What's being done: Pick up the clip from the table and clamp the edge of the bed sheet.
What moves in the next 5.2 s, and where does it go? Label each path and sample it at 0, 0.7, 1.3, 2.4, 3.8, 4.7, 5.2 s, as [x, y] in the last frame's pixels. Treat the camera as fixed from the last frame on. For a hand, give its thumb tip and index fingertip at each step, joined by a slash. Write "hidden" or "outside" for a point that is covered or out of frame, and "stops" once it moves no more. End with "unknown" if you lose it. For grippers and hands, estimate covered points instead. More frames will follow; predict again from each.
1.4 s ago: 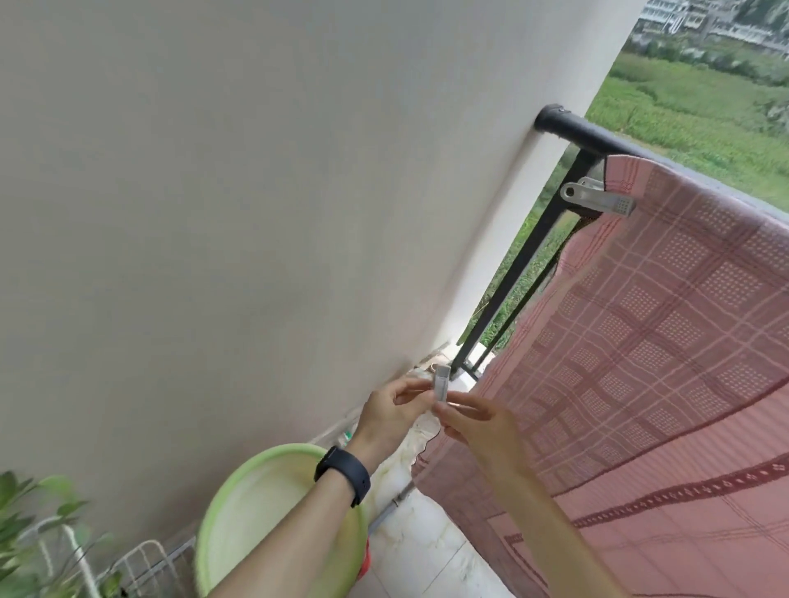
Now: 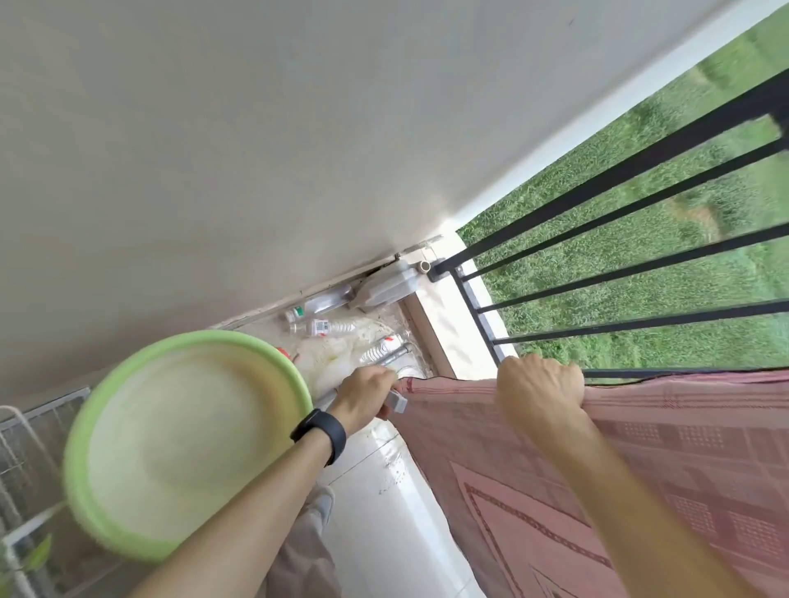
silver metal clip: [396, 402] [355, 374] [361, 372] [346, 377] [341, 374] [375, 369] [381, 376]
pink patterned bed sheet: [579, 487] [591, 496] [601, 513] [536, 467] [509, 460] [498, 457] [494, 455]
left hand: [396, 381]/[399, 396] [466, 377]/[461, 379] [426, 382]/[444, 381] [406, 379]/[411, 383] [398, 373]/[391, 370] [375, 377]/[374, 364] [374, 373]/[375, 367]
right hand: [527, 379]/[517, 393] [486, 378]/[489, 371] [503, 389]/[492, 406] [435, 371]/[433, 380] [412, 374]/[415, 378] stops

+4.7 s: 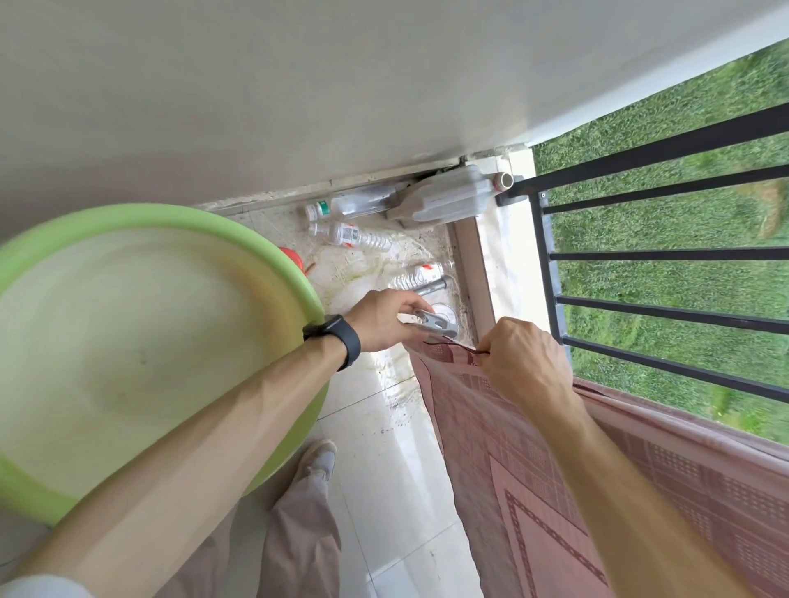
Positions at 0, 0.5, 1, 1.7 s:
silver metal clip: [434, 323] [443, 336] [458, 339] [456, 331]
pink patterned bed sheet: [592, 487] [585, 483] [590, 483] [620, 504]
left hand: [432, 335]/[432, 314] [433, 330]/[434, 320] [444, 320]/[463, 315] [422, 319]/[460, 302]
right hand: [497, 346]/[488, 355] [499, 345]/[490, 357] [490, 343]/[487, 356] [481, 335]/[477, 330]

